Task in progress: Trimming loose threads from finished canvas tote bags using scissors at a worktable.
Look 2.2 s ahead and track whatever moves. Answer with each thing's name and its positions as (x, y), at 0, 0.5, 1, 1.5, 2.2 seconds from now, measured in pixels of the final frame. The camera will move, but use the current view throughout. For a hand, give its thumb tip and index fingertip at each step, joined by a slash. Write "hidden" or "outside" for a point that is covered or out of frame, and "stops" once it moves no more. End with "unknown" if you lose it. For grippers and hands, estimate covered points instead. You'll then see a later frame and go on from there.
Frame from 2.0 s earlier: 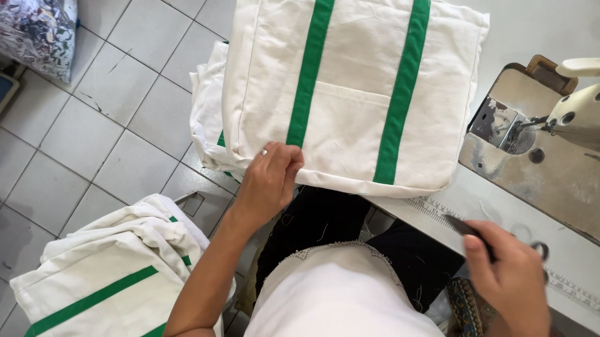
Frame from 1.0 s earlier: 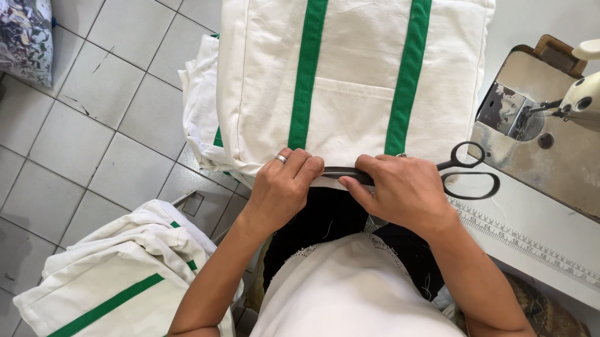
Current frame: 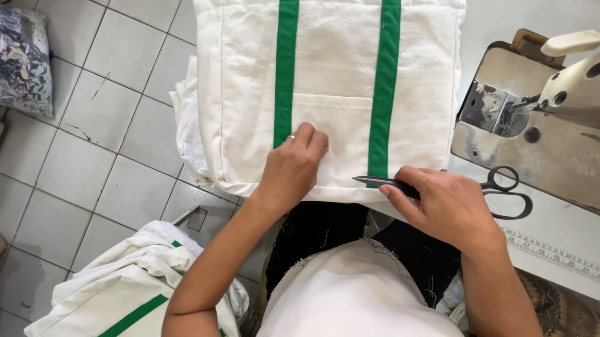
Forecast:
left hand: (306, 142)/(314, 150) (338, 25)/(330, 31) outside (234, 48)/(230, 52) outside

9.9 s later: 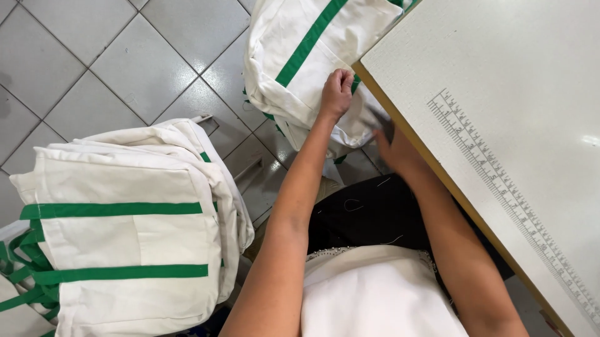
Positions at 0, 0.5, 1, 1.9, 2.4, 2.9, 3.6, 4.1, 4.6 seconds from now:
black scissors: hidden (369, 93) (375, 102) (372, 107) (366, 108) (364, 112) (364, 110) stops
white tote bag with green straps: (323, 58) (329, 60) (331, 63) (332, 55) (330, 55) (330, 55) (322, 80) (317, 92) (318, 91)
left hand: (350, 74)/(351, 77) (354, 78)/(354, 81) (336, 88)/(345, 82) (310, 39)/(311, 33) (270, 13)/(273, 16) (272, 33)/(275, 34) (273, 115)/(261, 109) (264, 72)/(243, 41) (234, 52)/(238, 59)
right hand: (375, 127)/(388, 121) (368, 111)/(377, 108) (380, 110)/(390, 101) (375, 113)/(383, 111) (372, 115)/(374, 112) (367, 119)/(380, 107) (373, 119)/(383, 104) (364, 112)/(369, 121) (360, 112)/(365, 120)

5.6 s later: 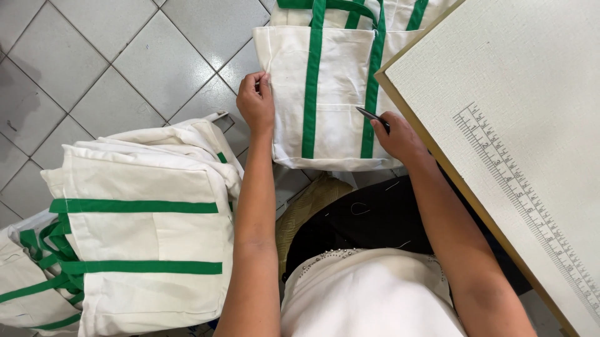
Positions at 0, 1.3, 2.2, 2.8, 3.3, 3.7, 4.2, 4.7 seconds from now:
left hand: (264, 75)/(264, 76) (268, 28)/(271, 30) (321, 8)/(314, 9) (221, 11)/(195, 8) (315, 22)/(316, 25) (289, 60)/(275, 40) (322, 88)/(318, 85) (284, 106)/(262, 109)

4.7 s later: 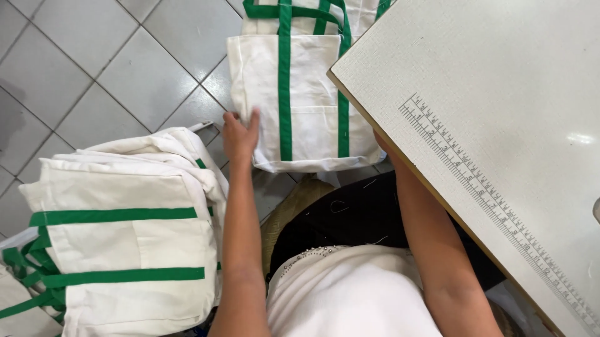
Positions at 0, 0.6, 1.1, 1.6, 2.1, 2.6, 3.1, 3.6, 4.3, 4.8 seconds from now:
black scissors: hidden hidden hidden hidden hidden hidden hidden hidden (278, 85) (323, 111)
white tote bag with green straps: (307, 103) (134, 102) (295, 88) (299, 85) (296, 76) (294, 81) (294, 84) (274, 90) (277, 92) (278, 94)
left hand: (254, 110)/(233, 114) (80, 84)/(63, 23) (372, 131)/(371, 123) (280, 68)/(270, 60) (193, 16)/(196, 17) outside (228, 17)/(229, 18) (101, 14)/(105, 14) (156, 32)/(169, 40) outside
right hand: (353, 117)/(369, 106) (373, 119)/(387, 107) (416, 163)/(429, 148) (435, 161)/(445, 147) (418, 160)/(429, 148) (408, 159)/(418, 149) (393, 143)/(404, 132) (353, 122)/(364, 113) (244, 87)/(273, 84) (317, 114)/(326, 110)

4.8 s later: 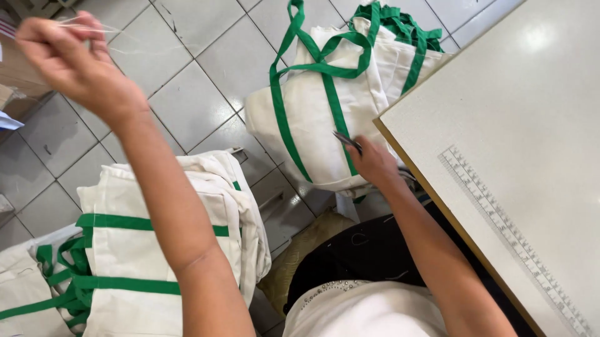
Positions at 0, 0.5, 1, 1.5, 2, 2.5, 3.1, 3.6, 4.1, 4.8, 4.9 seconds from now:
black scissors: (352, 144) (366, 160) (371, 159) (372, 161) (373, 161) (372, 162) (370, 161) (370, 160) (371, 157) (376, 157) (377, 157)
left hand: (61, 30)/(68, 36) (173, 83)/(158, 58) (303, 133)/(298, 131) (292, 134)/(291, 121) (268, 100)/(268, 101) (212, 84)/(201, 84) (274, 136)/(273, 133) (289, 135)/(292, 122) (255, 94)/(241, 85) (236, 125)/(211, 120) (252, 141)/(239, 140)
right hand: (348, 146)/(355, 144) (364, 161)/(372, 148) (367, 161)/(373, 148) (368, 163)/(374, 151) (370, 163)/(374, 152) (368, 164)/(373, 153) (369, 163)/(372, 154) (368, 163)/(372, 154) (371, 158)/(371, 155) (370, 158)/(378, 155) (371, 158)/(380, 156)

